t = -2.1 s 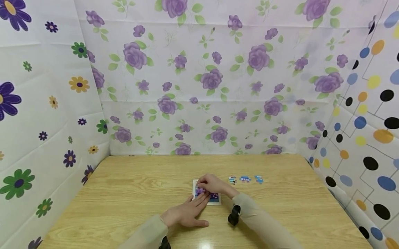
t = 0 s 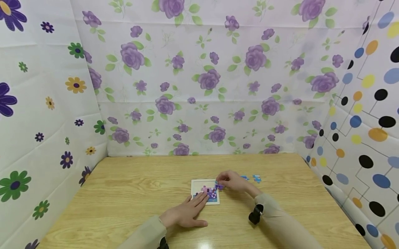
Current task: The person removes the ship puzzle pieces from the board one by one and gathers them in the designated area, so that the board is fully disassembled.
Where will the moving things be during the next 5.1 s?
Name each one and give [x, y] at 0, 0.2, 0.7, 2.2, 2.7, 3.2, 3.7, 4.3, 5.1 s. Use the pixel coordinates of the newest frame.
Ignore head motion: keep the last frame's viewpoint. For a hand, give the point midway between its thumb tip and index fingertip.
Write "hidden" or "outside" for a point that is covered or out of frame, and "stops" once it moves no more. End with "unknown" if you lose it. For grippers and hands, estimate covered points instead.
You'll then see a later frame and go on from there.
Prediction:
purple and blue puzzle piece: [219, 186] [222, 188] [230, 190] [234, 193] stops
pink and purple puzzle piece: [205, 190] [205, 190] [205, 190] [205, 190] [205, 191] [204, 190] [206, 190] [217, 185] [240, 188]
right hand: [214, 180] [217, 181] [225, 185] [206, 187] [204, 188] [203, 187] [203, 186] [212, 180] [234, 181]

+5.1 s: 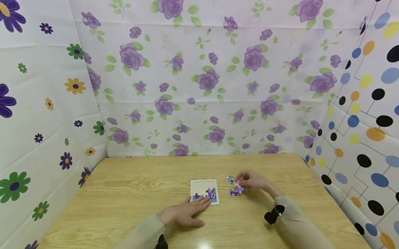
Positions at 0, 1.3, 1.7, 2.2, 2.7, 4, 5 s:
pink and purple puzzle piece: [239, 187] [247, 192] stops
purple and white puzzle piece: [211, 191] [211, 191] [211, 191] [211, 192] [211, 191] [225, 187] [250, 186]
right hand: [234, 180] [238, 179] [222, 181] [209, 189] [208, 189] [221, 181] [246, 180]

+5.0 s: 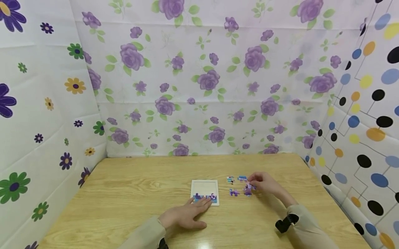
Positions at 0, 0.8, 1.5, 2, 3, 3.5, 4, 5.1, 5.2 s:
purple and white puzzle piece: [251, 186] [261, 190] stops
blue corner puzzle piece with purple tab: [196, 198] [196, 198] [196, 198] [196, 198] [196, 198] [196, 198] [195, 199] [204, 194] [206, 194]
right hand: [246, 180] [257, 185] [258, 186] [260, 186] [214, 182] [197, 191] [195, 195] [201, 187] [203, 187]

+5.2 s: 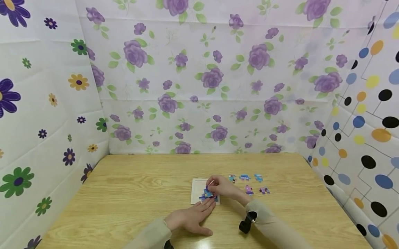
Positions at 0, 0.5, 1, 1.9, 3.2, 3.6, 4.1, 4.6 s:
blue corner puzzle piece with purple tab: [208, 192] [214, 192] [223, 193] [235, 203] [239, 205] stops
right hand: [204, 185] [211, 184] [219, 185] [231, 194] [236, 198] [233, 196] [221, 191] [207, 190]

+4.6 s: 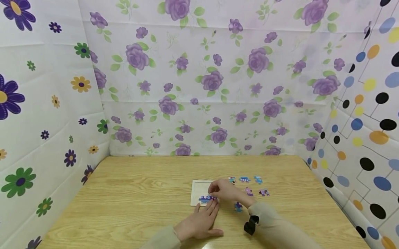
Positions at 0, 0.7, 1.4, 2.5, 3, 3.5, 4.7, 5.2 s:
wide blue puzzle piece with purple windows: [205, 199] [204, 199] [209, 194] [223, 192] [230, 194] [237, 196] [249, 202] [252, 206]
right hand: [207, 192] [203, 195] [205, 188] [219, 186] [226, 188] [232, 190] [244, 193] [247, 197]

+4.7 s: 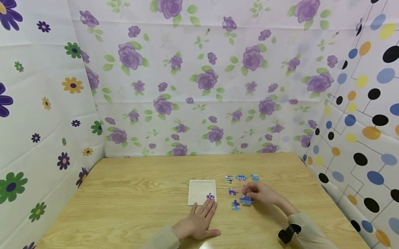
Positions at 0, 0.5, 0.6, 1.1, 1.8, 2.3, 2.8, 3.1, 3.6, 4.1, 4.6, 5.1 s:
corner puzzle piece with white ring: [210, 196] [210, 196] [210, 196] [210, 196] [210, 196] [210, 196] [210, 196] [210, 196] [210, 196] [210, 197] [211, 191] [220, 188]
right hand: [241, 191] [244, 195] [243, 196] [244, 202] [238, 195] [227, 192] [218, 192] [214, 191] [210, 192] [209, 193] [209, 186] [218, 183]

